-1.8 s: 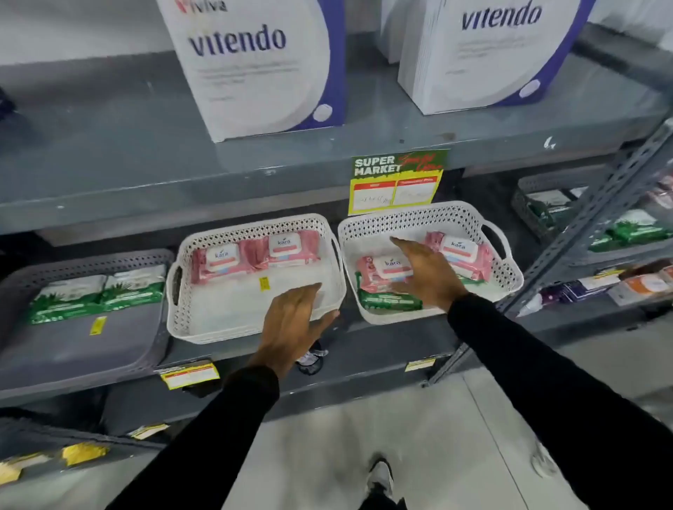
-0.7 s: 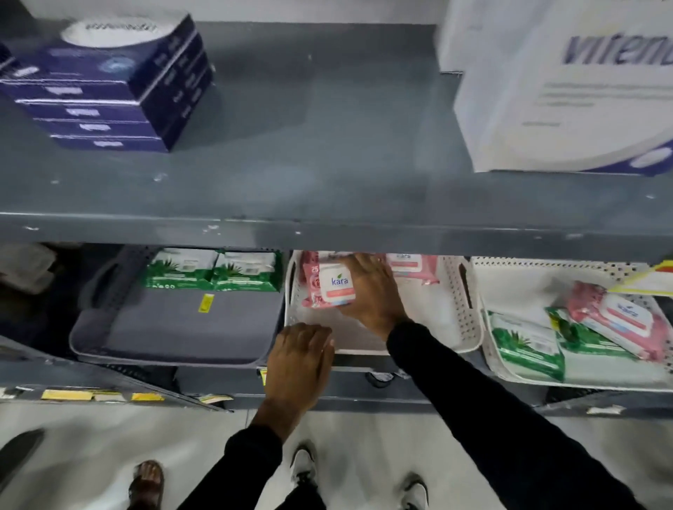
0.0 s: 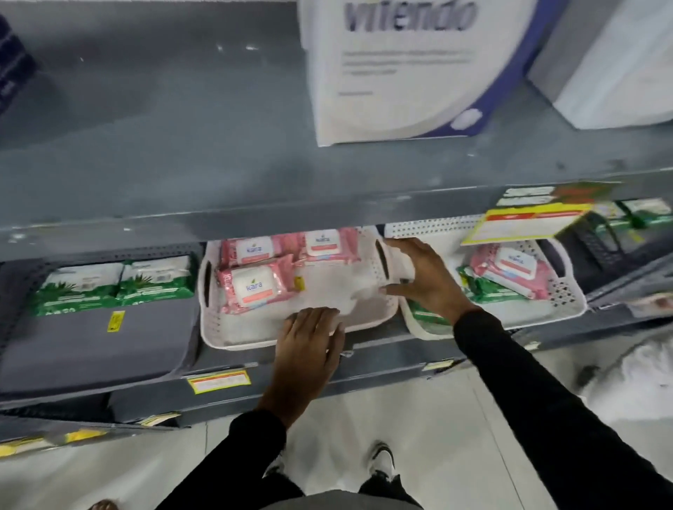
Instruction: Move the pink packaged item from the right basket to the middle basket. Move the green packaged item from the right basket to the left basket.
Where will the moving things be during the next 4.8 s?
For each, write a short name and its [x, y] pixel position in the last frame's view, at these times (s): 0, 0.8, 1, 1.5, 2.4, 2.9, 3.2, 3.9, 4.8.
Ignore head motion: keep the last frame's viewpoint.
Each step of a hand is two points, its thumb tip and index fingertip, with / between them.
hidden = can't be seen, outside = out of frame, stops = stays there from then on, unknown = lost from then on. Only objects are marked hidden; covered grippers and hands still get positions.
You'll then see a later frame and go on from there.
green aloe wipes pack: [428, 312] [432, 268] [363, 252] [85, 302] [79, 320] stops
pink Kara wipes pack: [512, 269] [512, 269] [512, 269] [512, 269] [512, 269] [504, 263] [500, 262] [322, 266] [333, 280]
left hand: [338, 326]/[336, 316] [386, 318]/[381, 306] [329, 317]/[326, 302] [32, 383]/[52, 370] [203, 341]/[216, 326] [402, 320]/[392, 306] [397, 316]/[389, 295] [284, 336]/[280, 330] [411, 316]/[397, 300]
right hand: [377, 292]/[386, 242] [434, 297]/[444, 253] [365, 288]/[375, 238] [57, 346]/[58, 286] [266, 288]/[277, 248] [495, 290]/[518, 248] [504, 291]/[519, 257] [340, 291]/[333, 248] [480, 301]/[488, 247]

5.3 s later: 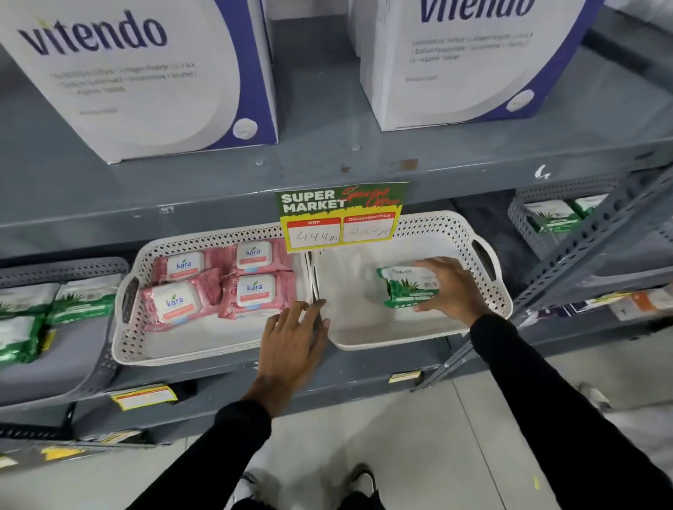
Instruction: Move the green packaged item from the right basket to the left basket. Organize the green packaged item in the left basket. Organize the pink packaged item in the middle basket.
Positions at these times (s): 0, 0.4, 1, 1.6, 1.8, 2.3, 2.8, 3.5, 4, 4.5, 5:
pink Kara wipes pack: [179, 301] [179, 301] [179, 301] [179, 301] [179, 301] [179, 301] [179, 301] [179, 301] [190, 296] [195, 304] [196, 305]
green aloe wipes pack: [17, 339] [17, 339] [17, 339] [2, 339] [13, 338] [2, 343] outside stops
green aloe wipes pack: [412, 286] [274, 260] [63, 325] [73, 327] [76, 326] [80, 333] [79, 339] stops
left hand: [321, 321]/[320, 303] [214, 335]/[215, 311] outside outside outside outside/[2, 324] [3, 310]/[25, 287] [31, 300]/[44, 280] [191, 333]/[181, 283] [182, 335]/[189, 289] [193, 287]/[193, 265]
right hand: [409, 313]/[410, 263] [254, 300]/[267, 245] [53, 361]/[55, 306] [80, 352]/[57, 306] [66, 356]/[58, 310] [60, 358]/[58, 314] [31, 310]/[67, 281] [48, 296]/[68, 268] [234, 311]/[245, 262] [261, 311]/[253, 274] [229, 274]/[243, 245]

